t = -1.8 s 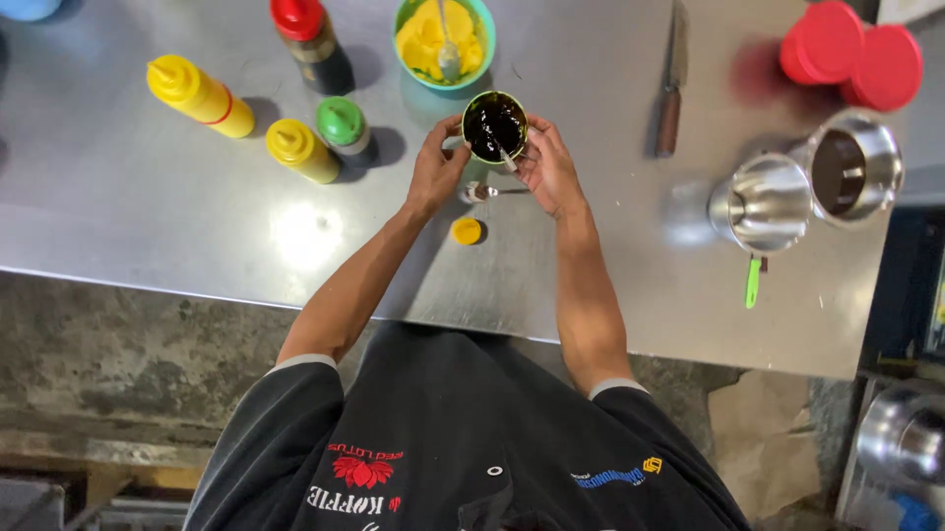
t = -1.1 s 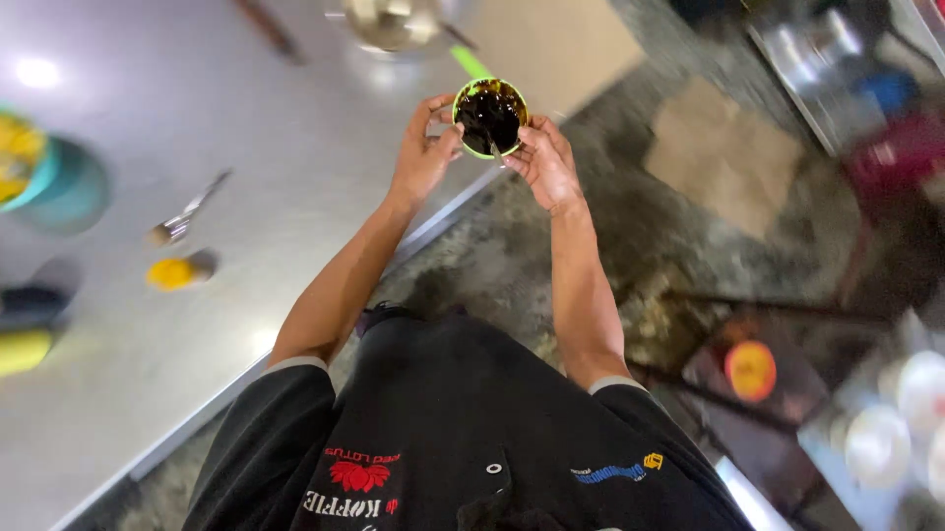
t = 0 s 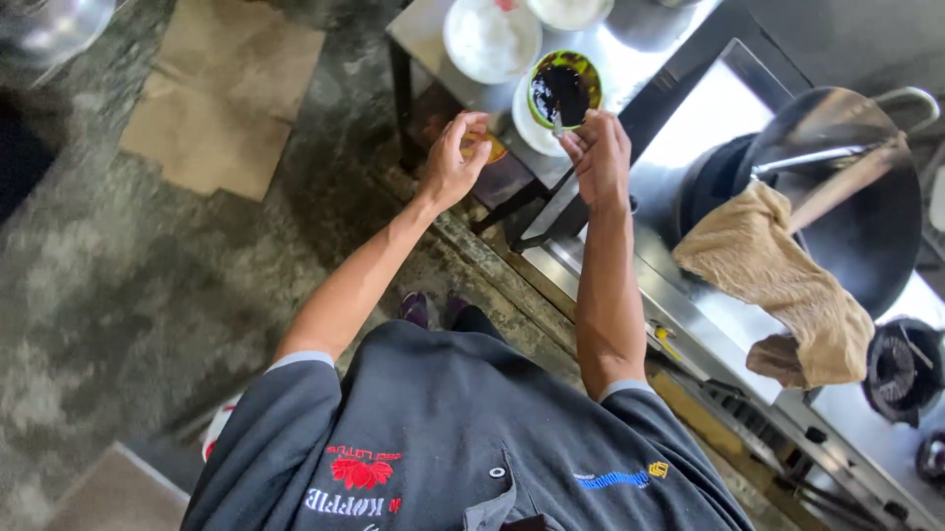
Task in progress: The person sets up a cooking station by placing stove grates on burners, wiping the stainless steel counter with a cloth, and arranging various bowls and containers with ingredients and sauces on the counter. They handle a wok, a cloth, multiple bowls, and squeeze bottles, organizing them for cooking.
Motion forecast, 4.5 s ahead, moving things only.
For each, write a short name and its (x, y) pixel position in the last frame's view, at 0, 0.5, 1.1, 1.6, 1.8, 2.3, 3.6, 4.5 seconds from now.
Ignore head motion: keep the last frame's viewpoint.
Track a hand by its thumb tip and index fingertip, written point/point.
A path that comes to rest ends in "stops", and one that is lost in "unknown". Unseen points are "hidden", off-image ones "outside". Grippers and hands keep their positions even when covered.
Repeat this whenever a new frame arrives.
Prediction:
green cup of dark sauce: (564, 90) (638, 39) (618, 17) (613, 15) (621, 19) stops
left hand: (487, 145)/(485, 118) (545, 79)/(551, 49) (525, 9)/outside (536, 18)/outside (545, 21)/outside (630, 106)/(663, 75) outside outside
right hand: (595, 112)/(591, 116) (646, 70)/(634, 75) (616, 32)/(621, 17) (635, 55)/(650, 48) (637, 69)/(657, 66) (673, 124)/(667, 149) outside outside

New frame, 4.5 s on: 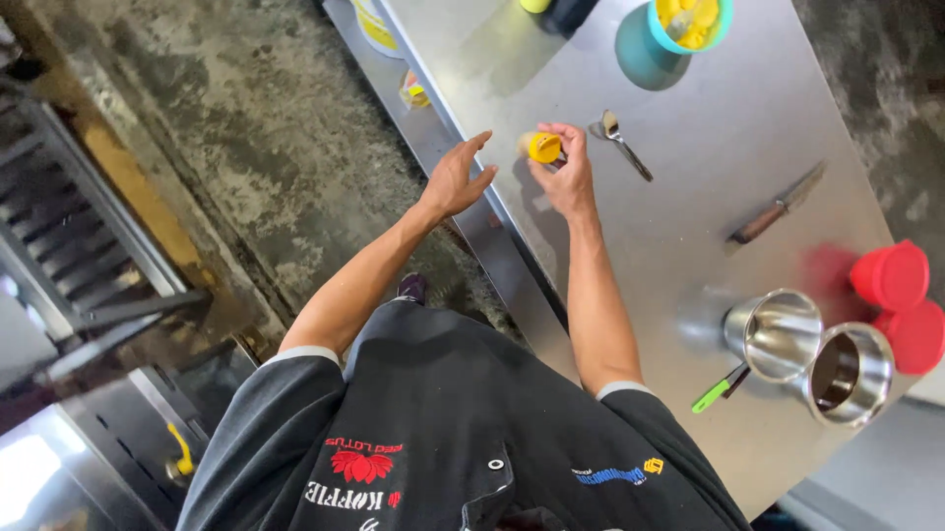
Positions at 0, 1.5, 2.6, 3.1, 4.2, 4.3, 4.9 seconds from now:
small yellow-lidded jar: (543, 148) outside outside outside outside outside hidden
left hand: (494, 169)/(486, 131) outside outside outside (397, 467)/(369, 457) (422, 432)/(398, 417) (518, 298)/(520, 263)
right hand: (530, 161)/(554, 128) outside outside outside (448, 398)/(435, 382) (474, 375)/(467, 355) (556, 289)/(560, 290)

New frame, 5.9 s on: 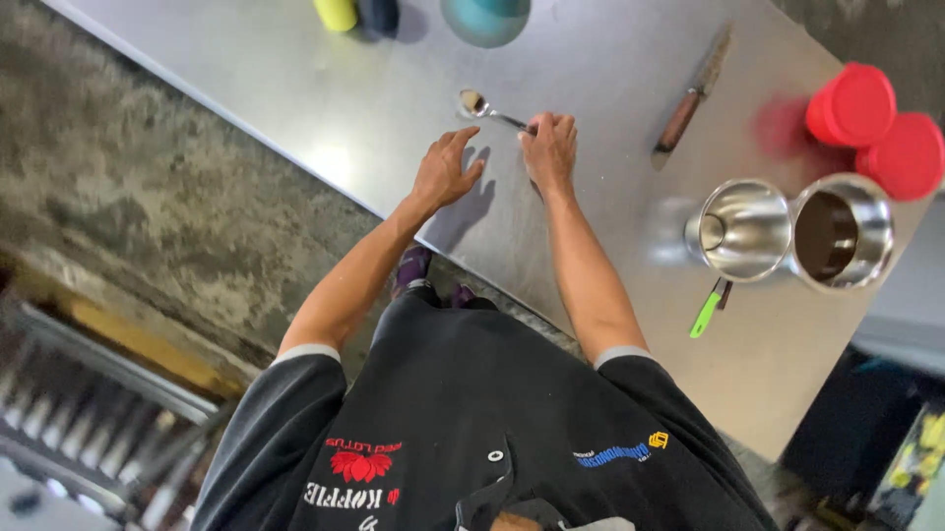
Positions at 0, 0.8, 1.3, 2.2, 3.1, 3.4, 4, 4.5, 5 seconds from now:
metal spoon: (499, 115) (710, 224) (724, 252) hidden hidden hidden hidden hidden hidden
teal bowl of margarine: outside outside outside hidden outside (566, 118) (655, 464) outside outside
left hand: (479, 168)/(474, 131) (635, 235)/(663, 208) (682, 260)/(708, 233) (511, 132)/(510, 95) (455, 50)/outside (514, 92)/(526, 63) (646, 407)/(657, 403) outside outside
right hand: (519, 136)/(533, 122) (676, 247)/(669, 248) (715, 259)/(699, 269) (549, 133)/(540, 137) (527, 49)/(531, 45) (564, 172)/(571, 162) (616, 490)/(630, 483) outside outside

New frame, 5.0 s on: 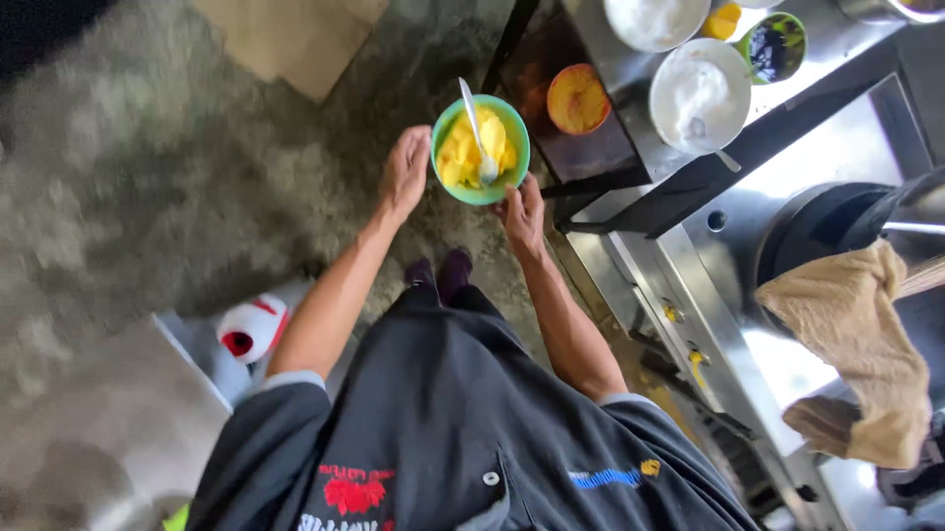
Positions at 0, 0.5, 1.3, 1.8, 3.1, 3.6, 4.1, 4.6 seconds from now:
teal bowl of margarine: (480, 149) (545, 151) (556, 162) (569, 149) stops
orange bowl: (579, 99) (579, 99) (534, 93) (548, 89) stops
left hand: (422, 138)/(428, 132) (483, 118)/(486, 112) (539, 81)/(535, 75) (510, 139)/(516, 121) outside outside outside outside
right hand: (508, 183)/(505, 167) (546, 178)/(553, 175) (551, 179)/(563, 182) (556, 157)/(558, 157) outside outside outside outside

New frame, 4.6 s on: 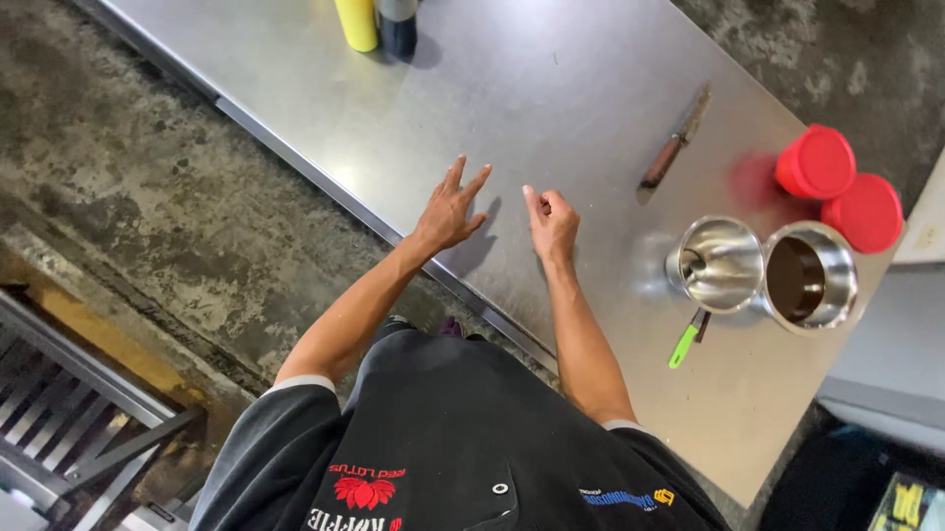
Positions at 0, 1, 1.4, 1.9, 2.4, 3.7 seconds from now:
yellow squeeze bottle: (356, 24) (362, 7) (377, 21) (474, 107) (604, 322) outside
green-capped dark sauce bottle: (397, 27) (407, 16) (416, 29) (523, 159) (616, 403) outside
left hand: (484, 218)/(487, 165) (369, 40)/outside (385, 47)/(379, 6) (470, 137)/(478, 87) (579, 344)/(612, 306) outside
right hand: (526, 192)/(534, 204) (398, 51)/(436, 0) (389, 43)/(424, 23) (495, 155)/(539, 152) (594, 382)/(632, 410) outside

